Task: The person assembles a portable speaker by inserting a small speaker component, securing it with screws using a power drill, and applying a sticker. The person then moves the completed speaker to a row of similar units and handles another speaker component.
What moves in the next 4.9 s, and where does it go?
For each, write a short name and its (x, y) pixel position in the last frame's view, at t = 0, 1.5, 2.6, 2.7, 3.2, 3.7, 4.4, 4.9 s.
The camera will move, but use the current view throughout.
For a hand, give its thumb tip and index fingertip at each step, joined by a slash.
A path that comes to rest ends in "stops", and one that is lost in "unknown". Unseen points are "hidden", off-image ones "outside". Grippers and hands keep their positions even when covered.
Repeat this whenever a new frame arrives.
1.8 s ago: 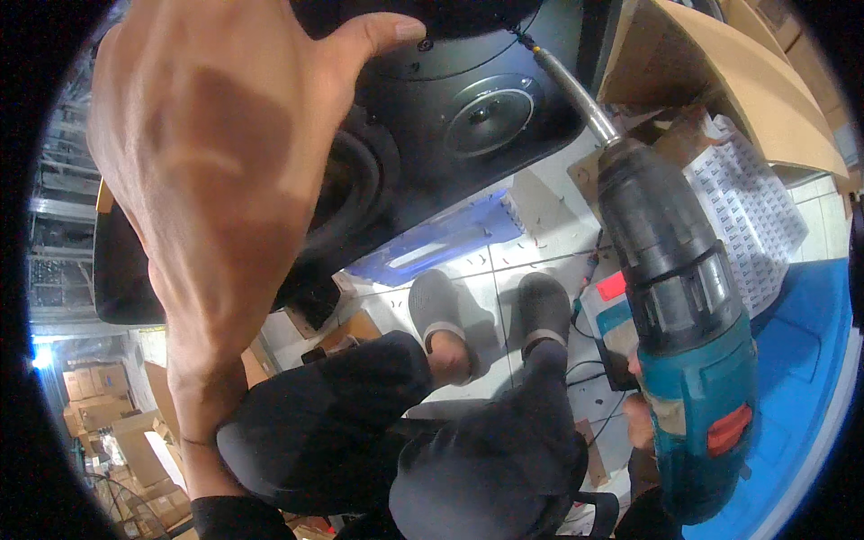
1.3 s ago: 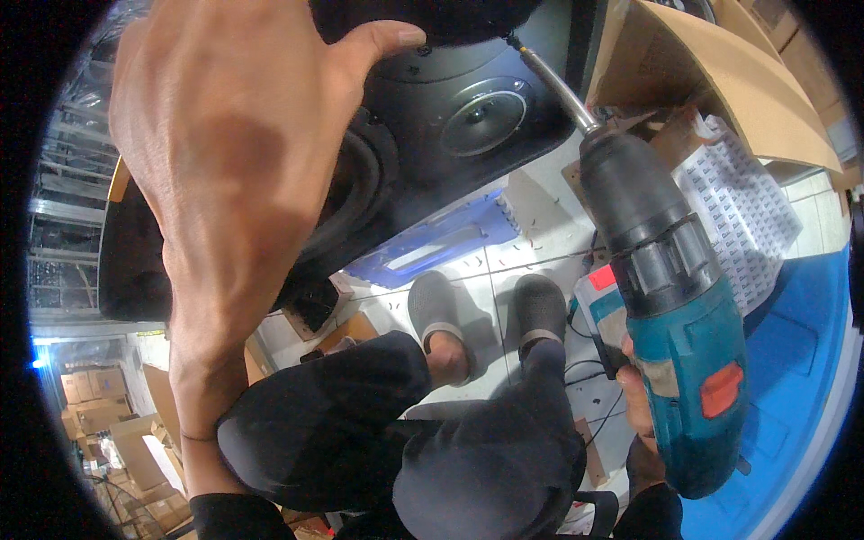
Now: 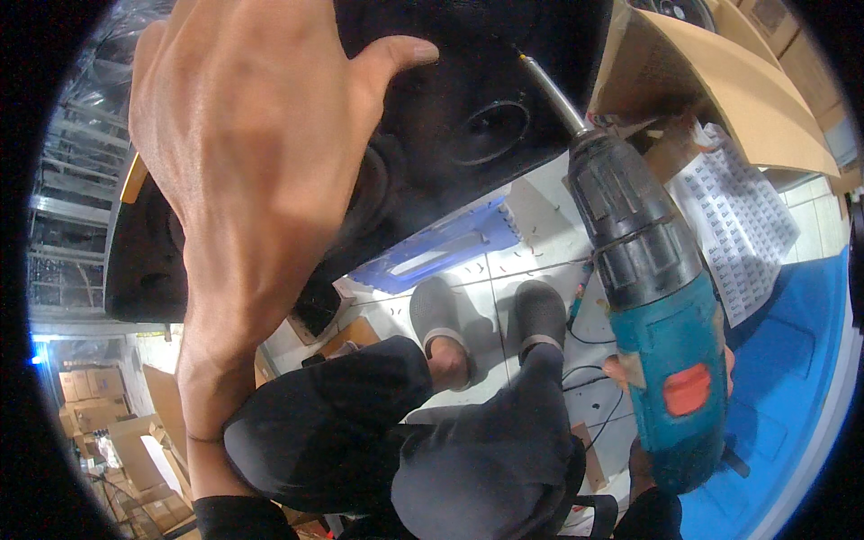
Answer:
teal cordless drill: (655, 308) (812, 379) (747, 445) (739, 447) (721, 432) (722, 428) (778, 393) (788, 364)
right hand: (634, 340)/(638, 317) (769, 425)/(791, 376) (682, 461)/(727, 411) (679, 485)/(721, 421) (672, 423)/(711, 416) (673, 420)/(712, 414) (701, 407)/(737, 398) (709, 398)/(745, 388)

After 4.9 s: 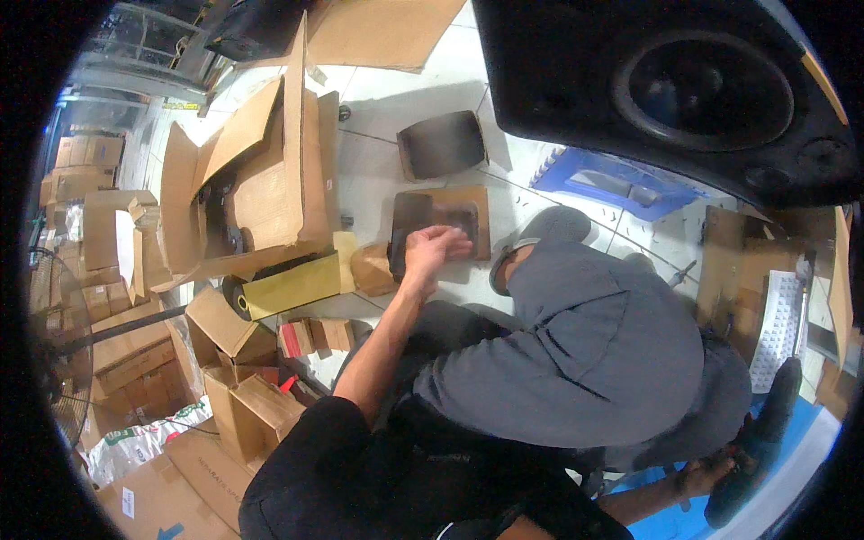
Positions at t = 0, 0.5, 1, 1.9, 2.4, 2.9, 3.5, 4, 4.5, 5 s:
teal cordless drill: (759, 443) (761, 441) (756, 446) (675, 435) (676, 426) (746, 382) (759, 354) (768, 353) (787, 358) (809, 364)
small black screw: hidden hidden (511, 220) (740, 241) (743, 245) (790, 152) (784, 125) (784, 122) (821, 140) (834, 148)
left hand: (459, 230)/(460, 231) (455, 229)/(456, 229) (498, 215)/(512, 209) (773, 224)/(764, 254) (769, 238)/(759, 257) (822, 159)/(822, 182) (821, 139)/(824, 155) (820, 138)/(821, 157) unknown
right hand: (706, 430)/(723, 442) (705, 431)/(723, 442) (699, 436)/(715, 446) (659, 424)/(674, 440) (660, 403)/(675, 422) (701, 383)/(736, 378) (711, 368)/(759, 370) (727, 375)/(764, 367) (740, 374)/(762, 359) (764, 367)/(786, 341)

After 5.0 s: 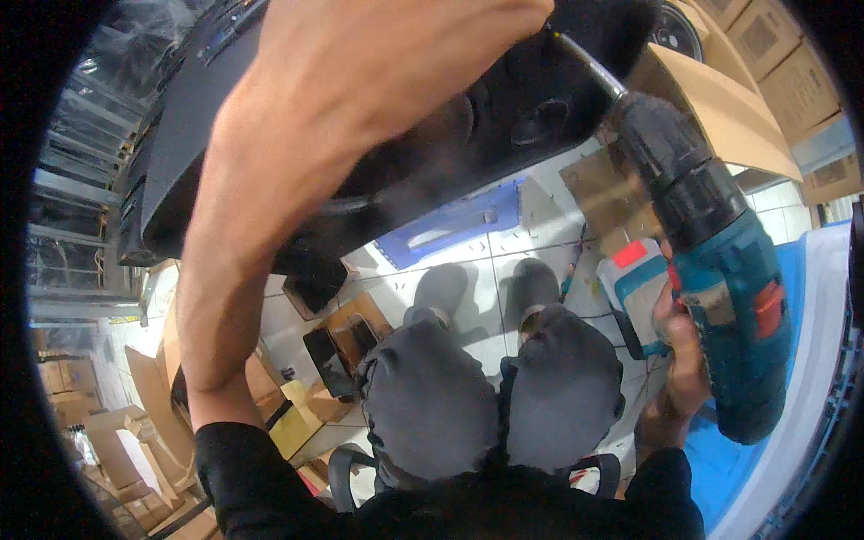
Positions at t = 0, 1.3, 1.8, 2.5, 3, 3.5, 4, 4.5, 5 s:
teal cordless drill: (715, 256) (689, 249) (677, 278) (638, 368) (630, 370) (631, 366) (651, 349) (700, 260) (702, 248)
small black screw: hidden hidden hidden hidden (551, 191) (556, 191) (577, 160) (603, 34) (602, 31)
left hand: (448, 36)/(422, 14) (445, 16)/(408, 22) (482, 31)/outside (503, 203)/(509, 199) (547, 178)/(545, 169) (557, 170)/(564, 178) (578, 144)/(585, 148) (584, 33)/(613, 43) (588, 26)/(614, 31)
right hand: (643, 310)/(669, 256) (647, 306)/(663, 270) (639, 331)/(684, 276) (599, 391)/(647, 370) (598, 383)/(631, 378) (598, 394)/(633, 376) (617, 371)/(643, 345) (655, 299)/(672, 268) (656, 298)/(678, 261)

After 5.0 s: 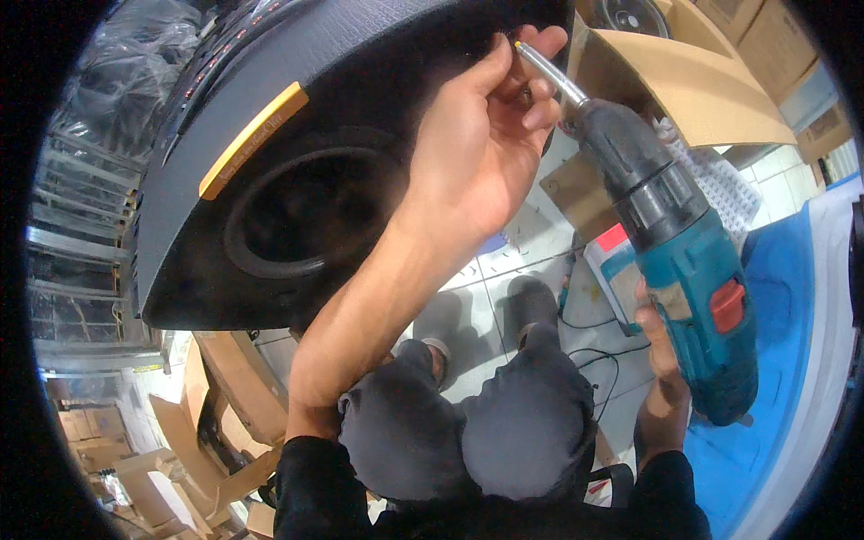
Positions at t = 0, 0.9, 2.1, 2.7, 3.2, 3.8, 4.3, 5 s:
teal cordless drill: (679, 254) (696, 236) (686, 231) (663, 363) (657, 363) (640, 373) (639, 373) (617, 344)
small black screw: hidden hidden hidden hidden (510, 224) (502, 228) (496, 233) (474, 148)
left hand: (495, 39)/(528, 34) (439, 14)/(419, 11) (464, 42)/(458, 16) (476, 256)/(493, 243) (501, 232)/(509, 235) (488, 214)/(505, 229) (486, 216)/(506, 232) (452, 147)/(490, 146)
right hand: (630, 316)/(653, 273) (643, 294)/(660, 250) (646, 288)/(674, 246) (618, 404)/(645, 384) (603, 403)/(653, 367) (593, 414)/(642, 369) (590, 416)/(638, 374) (565, 374)/(605, 350)

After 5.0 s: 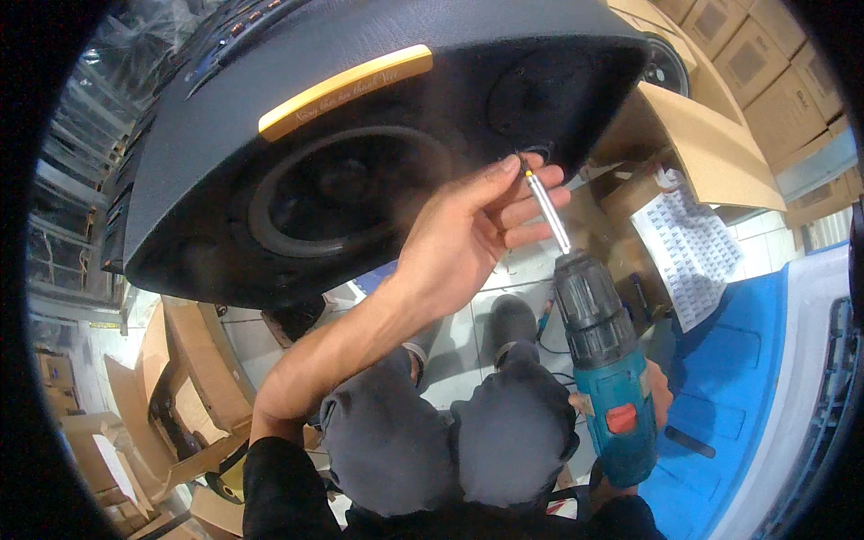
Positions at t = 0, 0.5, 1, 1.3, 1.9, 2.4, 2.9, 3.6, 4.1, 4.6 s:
teal cordless drill: (607, 367) (601, 331) (609, 328) (610, 323) (632, 327) (626, 322) (617, 316) (593, 322) (682, 420) (692, 460)
small black screw: (522, 163) (515, 144) (516, 142) (514, 141) hidden hidden hidden hidden hidden hidden
left hand: (506, 158)/(535, 165) (499, 141)/(528, 144) (498, 139)/(527, 143) (499, 140)/(526, 141) (558, 78)/(557, 25) (522, 43)/outside (512, 39)/(498, 3) (492, 37)/(491, 4) (502, 67)/(484, 6) (483, 80)/(478, 11)
right hand: (557, 391)/(594, 373) (575, 358)/(606, 364) (565, 376)/(603, 353) (570, 373)/(616, 347) (571, 372)/(599, 353) (551, 381)/(575, 344) (551, 369)/(587, 345) (560, 341)/(589, 330) (578, 411)/(615, 377) (578, 421)/(608, 406)

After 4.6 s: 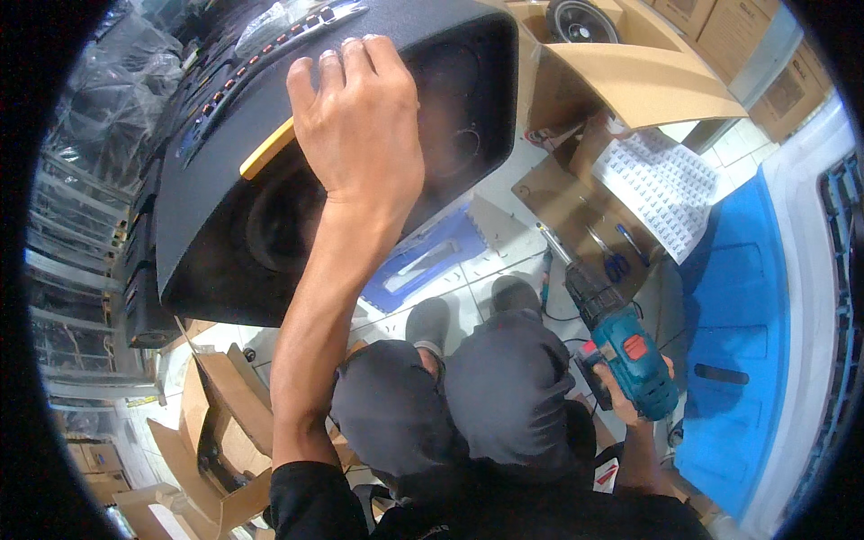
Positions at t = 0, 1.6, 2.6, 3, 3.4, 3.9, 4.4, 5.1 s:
teal cordless drill: (621, 340) (680, 364) (635, 412) (630, 422) (630, 422) (630, 422) hidden hidden
right hand: (588, 373)/(613, 351) (654, 375)/(656, 368) (632, 376)/(638, 364) (647, 416)/(649, 408) (684, 354)/(690, 346) (392, 156)/(352, 96) (395, 130)/(354, 77) (414, 128)/(399, 45)

